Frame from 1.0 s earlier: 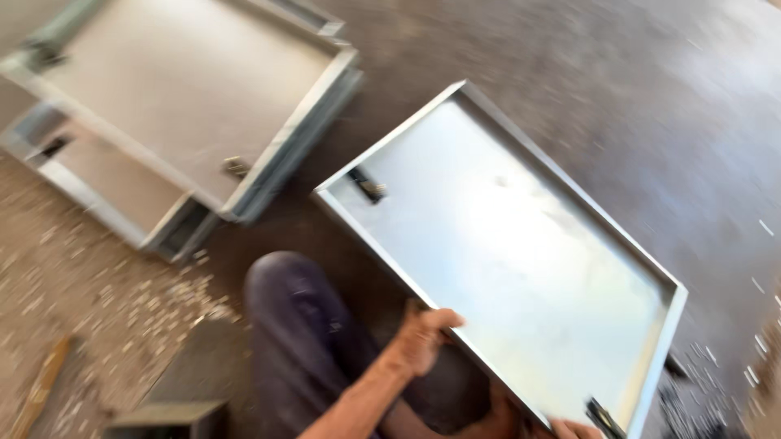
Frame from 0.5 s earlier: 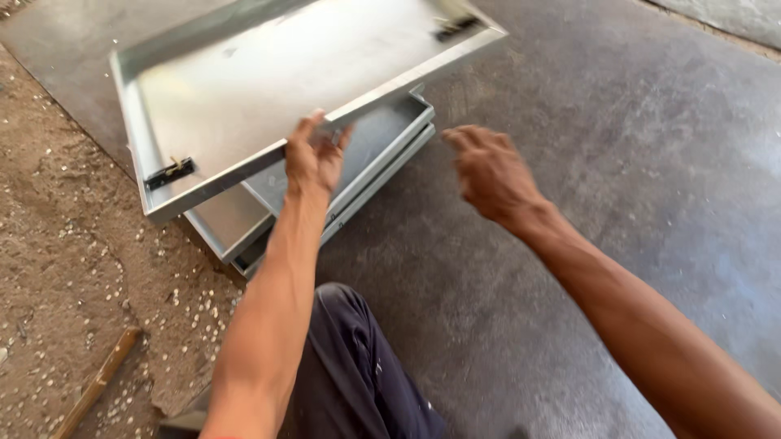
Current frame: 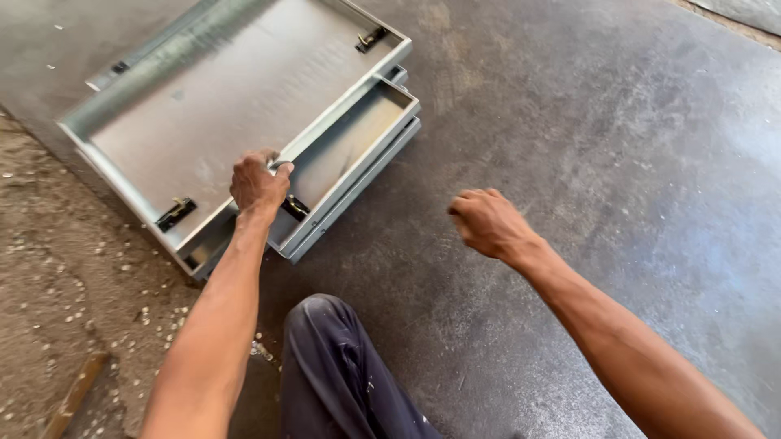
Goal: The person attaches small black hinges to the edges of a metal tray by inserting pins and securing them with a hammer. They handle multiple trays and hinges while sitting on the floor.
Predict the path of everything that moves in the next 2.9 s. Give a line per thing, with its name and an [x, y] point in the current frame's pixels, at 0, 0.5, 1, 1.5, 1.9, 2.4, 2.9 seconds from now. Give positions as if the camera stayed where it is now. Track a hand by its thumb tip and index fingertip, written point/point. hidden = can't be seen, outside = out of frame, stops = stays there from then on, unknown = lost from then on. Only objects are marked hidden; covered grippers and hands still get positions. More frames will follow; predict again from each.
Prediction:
plain metal tray without hinges: hidden outside outside outside [605, 321] [655, 343] [655, 343]
left hand: [284, 162]/[272, 156] [630, 368]/[636, 348] outside [622, 422]/[617, 385] [453, 338]/[428, 347] [528, 432]/[511, 412] outside
right hand: [455, 213]/[449, 210] [763, 396]/[768, 383] outside outside [559, 428]/[555, 411] outside outside

